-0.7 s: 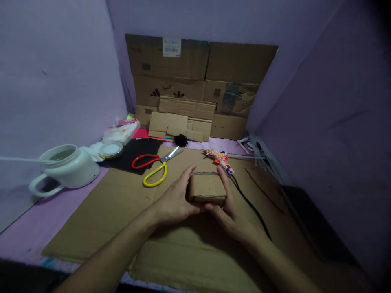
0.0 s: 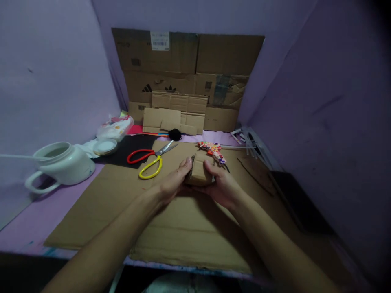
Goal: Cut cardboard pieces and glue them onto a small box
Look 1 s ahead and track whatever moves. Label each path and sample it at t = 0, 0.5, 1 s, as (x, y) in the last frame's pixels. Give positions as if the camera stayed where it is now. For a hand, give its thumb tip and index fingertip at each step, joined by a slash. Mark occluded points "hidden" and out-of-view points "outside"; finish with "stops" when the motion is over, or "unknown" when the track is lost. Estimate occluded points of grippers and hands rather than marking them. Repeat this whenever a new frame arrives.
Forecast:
small cardboard box: (199, 171) (200, 174) (197, 183)
left hand: (193, 158)/(200, 159) (194, 178)/(192, 160) (194, 200)/(190, 166)
right hand: (203, 161)/(195, 161) (200, 176)/(201, 160) (193, 204)/(202, 164)

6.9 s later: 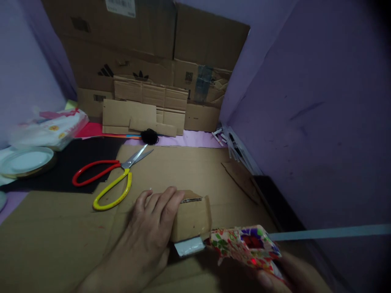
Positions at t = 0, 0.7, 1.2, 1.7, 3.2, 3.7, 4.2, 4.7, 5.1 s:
small cardboard box: (191, 218) (188, 214) (186, 210) (185, 212) (185, 219) (184, 215) stops
floral hot glue gun: hidden (200, 156) (188, 157) stops
left hand: (157, 233)/(184, 194) (152, 237)/(178, 194) (159, 233)/(173, 190) unknown

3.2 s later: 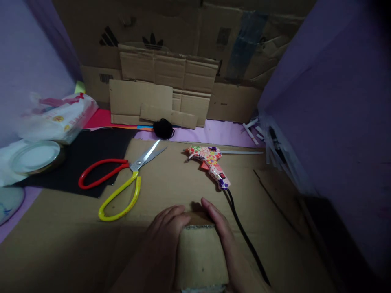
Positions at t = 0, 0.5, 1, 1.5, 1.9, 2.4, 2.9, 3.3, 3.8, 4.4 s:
left hand: (191, 263)/(195, 220) (187, 249)/(189, 219) (179, 270)/(190, 219) (179, 267)/(191, 223) (186, 270)/(191, 222) (183, 265)/(189, 216) (183, 261)/(189, 212) (186, 259)/(193, 213) (181, 254)/(191, 210) (194, 283)/(194, 218)
right hand: (204, 230)/(201, 198) (200, 275)/(209, 210) outside/(207, 218) outside/(210, 221) outside/(201, 234) outside/(198, 238) outside/(200, 227) outside/(201, 226) outside/(205, 220) outside/(201, 218)

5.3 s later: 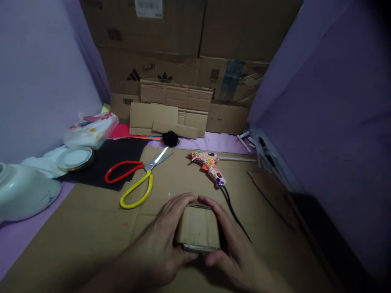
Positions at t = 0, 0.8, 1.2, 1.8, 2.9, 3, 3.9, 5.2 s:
small cardboard box: (199, 227) (201, 229) (201, 229) (199, 231) (183, 202) (187, 207) (185, 213) (186, 212)
left hand: (198, 249)/(196, 198) (190, 252)/(193, 201) (209, 256)/(202, 205) (207, 256)/(202, 206) (188, 212)/(161, 183) (191, 218)/(165, 187) (188, 211)/(171, 180) (189, 219)/(188, 198)
right hand: (209, 271)/(207, 201) (207, 269)/(206, 201) (208, 272)/(203, 203) (209, 277)/(210, 202) (219, 225)/(203, 194) (207, 214)/(193, 201) (188, 249)/(195, 191) (193, 231)/(197, 195)

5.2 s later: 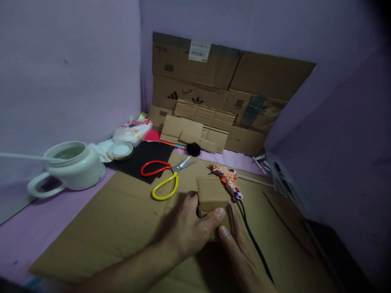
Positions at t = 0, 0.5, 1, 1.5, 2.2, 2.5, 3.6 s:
small cardboard box: (214, 208) (219, 210) (224, 209) (215, 215) (215, 218) (223, 223) (231, 212)
left hand: (222, 210)/(218, 196) (202, 183)/(212, 178) (207, 186)/(214, 179) (199, 183)/(210, 187) (201, 181)/(215, 189) (205, 185)/(220, 200) (239, 220)/(233, 192)
right hand: (220, 225)/(221, 199) (229, 213)/(230, 190) unknown

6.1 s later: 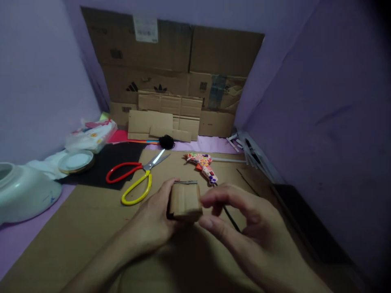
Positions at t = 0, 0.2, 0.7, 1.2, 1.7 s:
right hand: (202, 222)/(202, 213) (203, 220)/(208, 219) (200, 227)/(203, 234) (201, 244)/(204, 248) (198, 168)/(207, 170)

